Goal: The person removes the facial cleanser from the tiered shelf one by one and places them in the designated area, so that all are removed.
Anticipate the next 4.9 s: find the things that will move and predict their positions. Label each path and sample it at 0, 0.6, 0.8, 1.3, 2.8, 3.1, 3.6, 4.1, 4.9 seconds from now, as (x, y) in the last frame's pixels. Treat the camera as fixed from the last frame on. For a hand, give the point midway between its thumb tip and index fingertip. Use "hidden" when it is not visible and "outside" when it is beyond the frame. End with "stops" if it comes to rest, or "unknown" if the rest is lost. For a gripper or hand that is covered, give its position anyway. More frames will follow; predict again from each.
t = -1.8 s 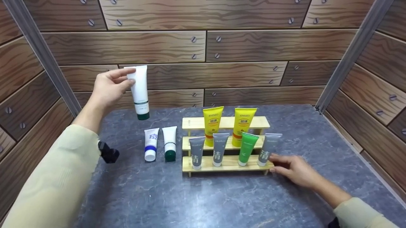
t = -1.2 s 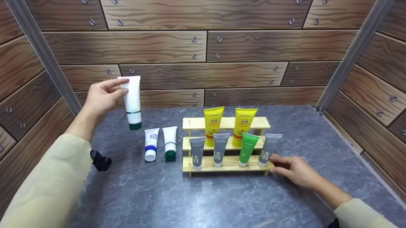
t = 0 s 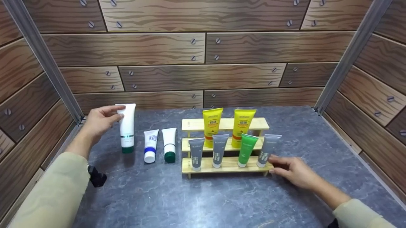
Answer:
large white tube with dark green cap: (127, 128) (131, 136) (131, 138) (131, 141) (131, 143) (133, 144) stops
left hand: (133, 115) (137, 122) (137, 124) (138, 127) (138, 134) (140, 135) (141, 136) (141, 137) (140, 139)

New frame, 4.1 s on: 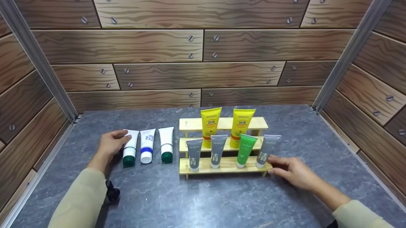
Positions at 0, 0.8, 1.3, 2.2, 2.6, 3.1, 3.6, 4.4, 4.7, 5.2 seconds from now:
left hand: (138, 136) (137, 139) (137, 140) (140, 122) (158, 114) (185, 114) (206, 116) (219, 122) stops

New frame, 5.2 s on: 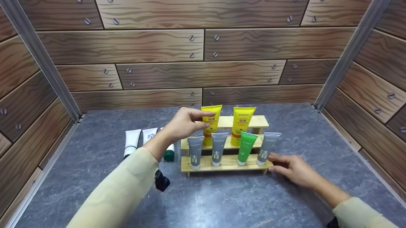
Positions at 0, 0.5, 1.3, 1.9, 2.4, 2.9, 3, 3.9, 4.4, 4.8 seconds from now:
yellow facial cleanser tube: (211, 125) (209, 123) (177, 106) (151, 104) (131, 110) (111, 117) (109, 120) (103, 134) (106, 139) (109, 142)
left hand: (219, 123) (216, 119) (185, 101) (156, 98) (136, 100) (117, 105) (115, 107) (110, 122) (113, 127) (116, 130)

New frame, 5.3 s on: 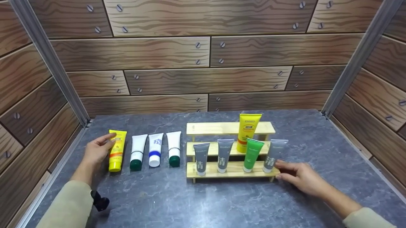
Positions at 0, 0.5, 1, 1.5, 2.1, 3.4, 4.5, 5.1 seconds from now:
left hand: (123, 140) (125, 141) (129, 142) (130, 143) (128, 144) (127, 132) (221, 114) (253, 124)

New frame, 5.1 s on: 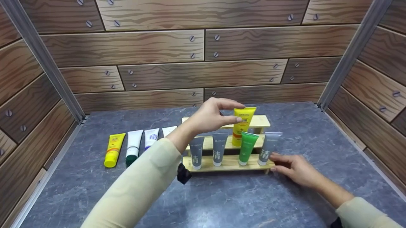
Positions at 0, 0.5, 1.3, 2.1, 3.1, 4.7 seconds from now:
yellow facial cleanser tube: (241, 126) (241, 126) (241, 125) (232, 116) (179, 98) (109, 116)
left hand: (248, 118) (251, 123) (248, 124) (238, 113) (184, 93) (113, 106)

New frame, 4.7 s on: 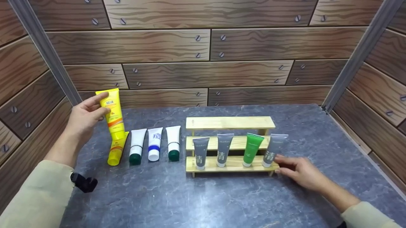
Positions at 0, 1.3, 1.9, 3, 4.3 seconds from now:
yellow facial cleanser tube: (113, 114) (92, 137) (96, 145) (100, 149) (97, 152)
left hand: (118, 104) (100, 128) (104, 135) (109, 139) (106, 143)

